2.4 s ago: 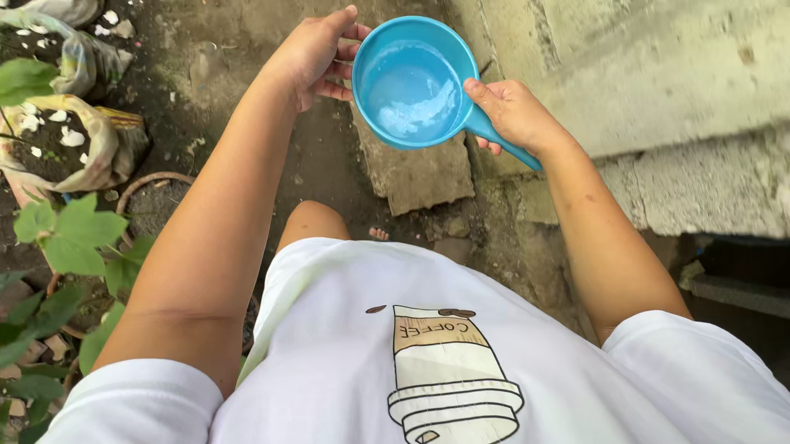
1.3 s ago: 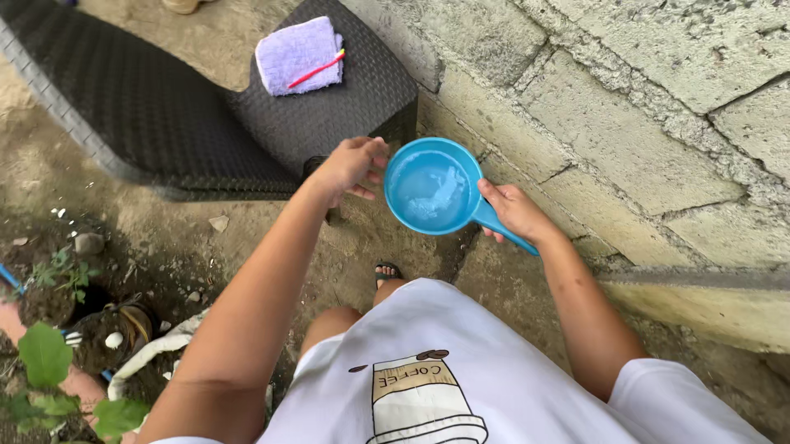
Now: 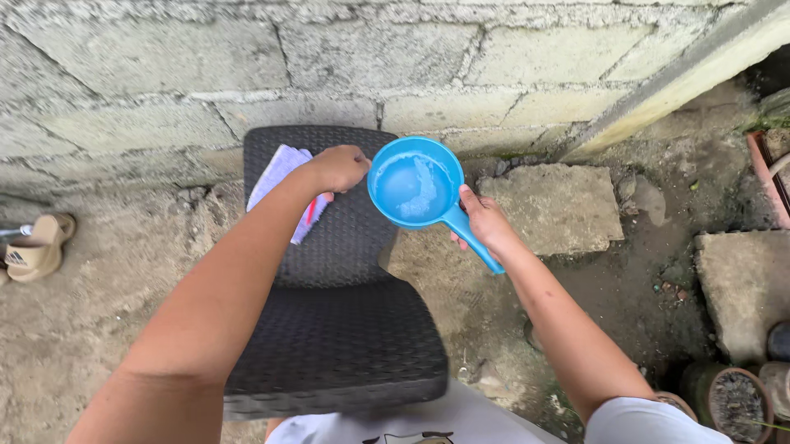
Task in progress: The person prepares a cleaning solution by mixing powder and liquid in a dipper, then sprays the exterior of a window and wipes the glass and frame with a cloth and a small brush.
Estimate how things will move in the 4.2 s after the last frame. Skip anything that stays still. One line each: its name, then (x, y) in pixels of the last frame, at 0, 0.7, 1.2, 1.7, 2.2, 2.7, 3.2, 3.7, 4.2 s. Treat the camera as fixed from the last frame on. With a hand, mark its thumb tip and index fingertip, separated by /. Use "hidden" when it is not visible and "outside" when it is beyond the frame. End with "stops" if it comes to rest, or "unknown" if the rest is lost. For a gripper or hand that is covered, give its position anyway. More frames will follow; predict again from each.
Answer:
blue plastic dipper: (416, 183) (336, 134) (377, 159) (358, 225) (353, 214) stops
purple cloth: (281, 185) (281, 185) (281, 185) (281, 185) (284, 203) (276, 131) (329, 211) (362, 209) (349, 155)
red toothbrush: (311, 211) (311, 211) (311, 211) (311, 211) (313, 185) (329, 182) (323, 163) (332, 174) (305, 154)
left hand: (368, 166)/(363, 171) (230, 124)/(247, 131) (273, 149)/(278, 149) (288, 177)/(301, 167) (285, 176)/(298, 170) (279, 116)/(280, 118) (324, 191)/(321, 206) (321, 191)/(343, 185) (304, 126)/(318, 111)
right hand: (463, 186)/(453, 218) (348, 143)/(339, 161) (364, 182)/(353, 193) (338, 240)/(327, 242) (302, 185)/(316, 183) (312, 176)/(324, 187) (314, 213)/(339, 206) (340, 201)/(361, 197) (341, 150)/(363, 149)

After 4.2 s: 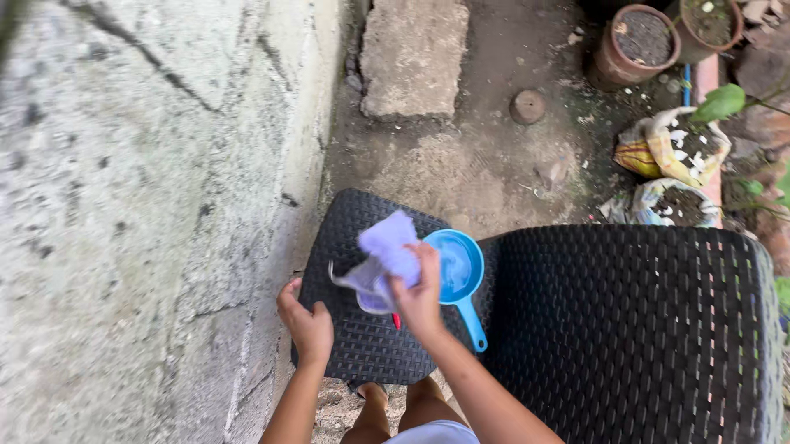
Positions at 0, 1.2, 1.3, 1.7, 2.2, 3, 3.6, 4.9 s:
purple cloth: (385, 259) (353, 298) (354, 320) stops
red toothbrush: (396, 321) (435, 274) (460, 277) (452, 290) (426, 266) hidden outside (426, 328)
left hand: (316, 305)/(298, 282) (365, 342)/(366, 321) (367, 337)/(367, 317) (388, 331)/(389, 313) (347, 266)/(342, 245) unknown
right hand: (392, 271)/(405, 243) (440, 299)/(439, 282) (462, 298)/(463, 282) (466, 298)/(462, 285) (446, 262)/(438, 261) (50, 286)/(2, 267) (125, 340)/(118, 345) (428, 331)/(438, 310)

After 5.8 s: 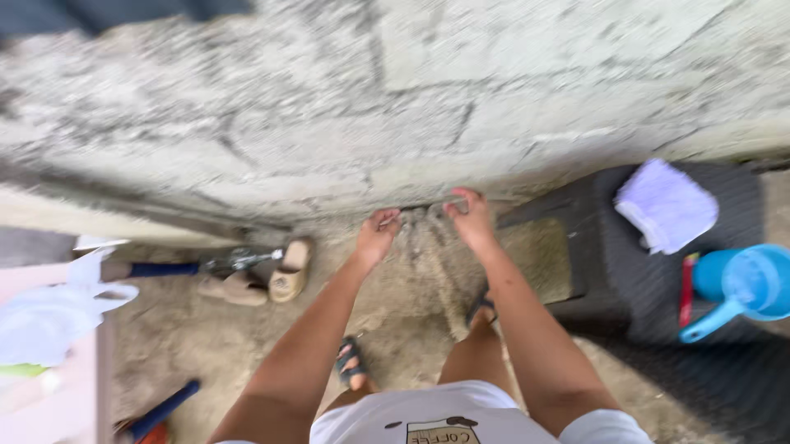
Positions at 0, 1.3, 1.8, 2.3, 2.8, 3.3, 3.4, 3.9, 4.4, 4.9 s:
clear spray bottle with blue label: hidden (18, 395) (42, 348) (170, 299) (393, 276) (652, 217) (728, 129) outside outside hidden
left hand: (395, 217)/(396, 208) outside (25, 353)/(28, 336) (141, 280)/(151, 276) (383, 246)/(397, 122) unknown
right hand: (446, 199)/(456, 186) (163, 289)/(165, 283) (93, 315)/(90, 305) (124, 316)/(147, 250) (370, 204)/(404, 181) unknown

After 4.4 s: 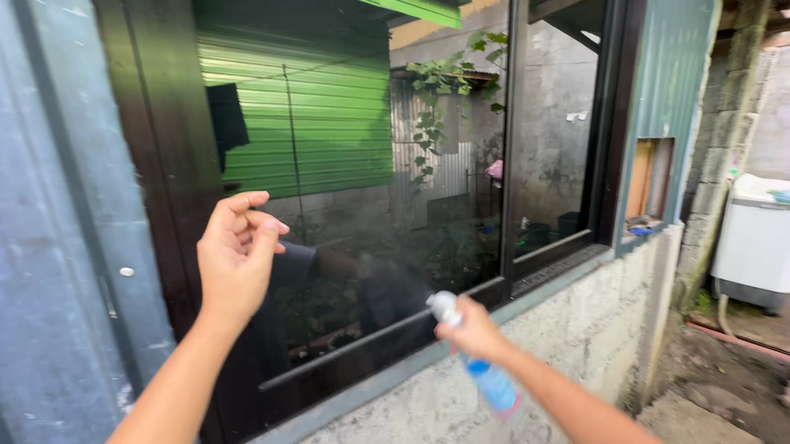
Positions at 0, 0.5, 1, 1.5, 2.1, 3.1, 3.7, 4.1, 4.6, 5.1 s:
clear spray bottle with blue label: (480, 364) (503, 185) (450, 124) (389, 140) (489, 162) (490, 294) (392, 443) (500, 403) (574, 401) outside
left hand: (271, 223)/(261, 199) (325, 168)/(324, 160) (315, 72)/(312, 66) outside (295, 37)/(298, 39) (368, 120)/(367, 122) (379, 224)/(380, 225) (421, 259)/(421, 258) (518, 315)/(514, 314) outside
right hand: (436, 323)/(440, 306) (497, 126)/(500, 130) (447, 62)/(449, 62) (367, 61)/(372, 72) (475, 93)/(479, 100) (481, 225)/(480, 233) (385, 365)/(387, 371) (510, 321)/(509, 332) (566, 343)/(574, 351) outside

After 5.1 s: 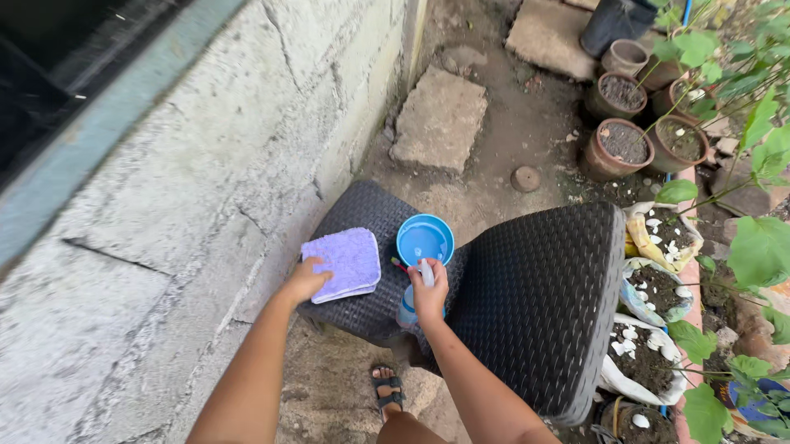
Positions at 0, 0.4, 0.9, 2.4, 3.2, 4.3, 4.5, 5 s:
purple cloth: (343, 264) (343, 264) (333, 248) hidden hidden hidden hidden hidden
clear spray bottle with blue label: (415, 300) (424, 279) (414, 296) hidden hidden hidden hidden hidden
left hand: (332, 274)/(321, 261) (334, 289)/(326, 287) (336, 240)/(327, 233) unknown
right hand: (413, 270)/(421, 268) (418, 270)/(430, 260) (366, 258)/(366, 226) unknown

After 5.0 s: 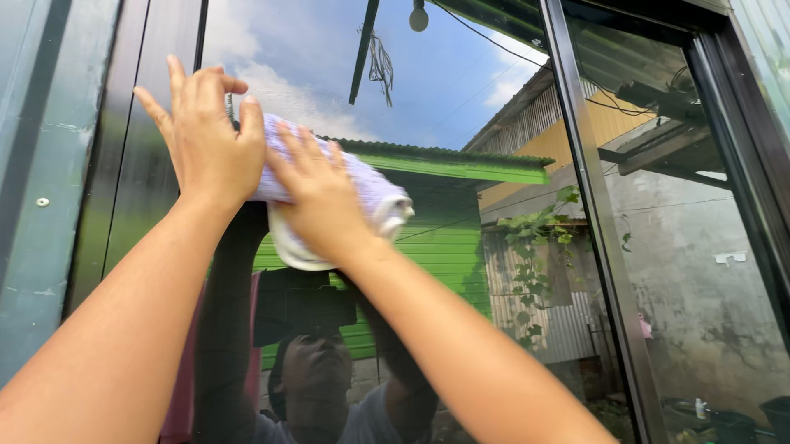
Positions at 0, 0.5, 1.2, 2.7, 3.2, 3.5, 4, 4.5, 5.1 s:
purple cloth: (331, 191) (512, 111) outside (413, 221) outside outside outside outside (364, 101)
left hand: (250, 104)/(241, 92) (224, 128)/(186, 79) (191, 192)/(189, 141) (182, 199)/(172, 156) (155, 180)/(184, 167) (158, 165)/(182, 169) (155, 138)/(172, 165) (219, 184)/(199, 140) (224, 188)/(193, 141)
right hand: (289, 199)/(278, 149) (498, 99)/(507, 74) outside (401, 247)/(387, 226) outside outside outside outside/(218, 443) (342, 90)/(341, 52)

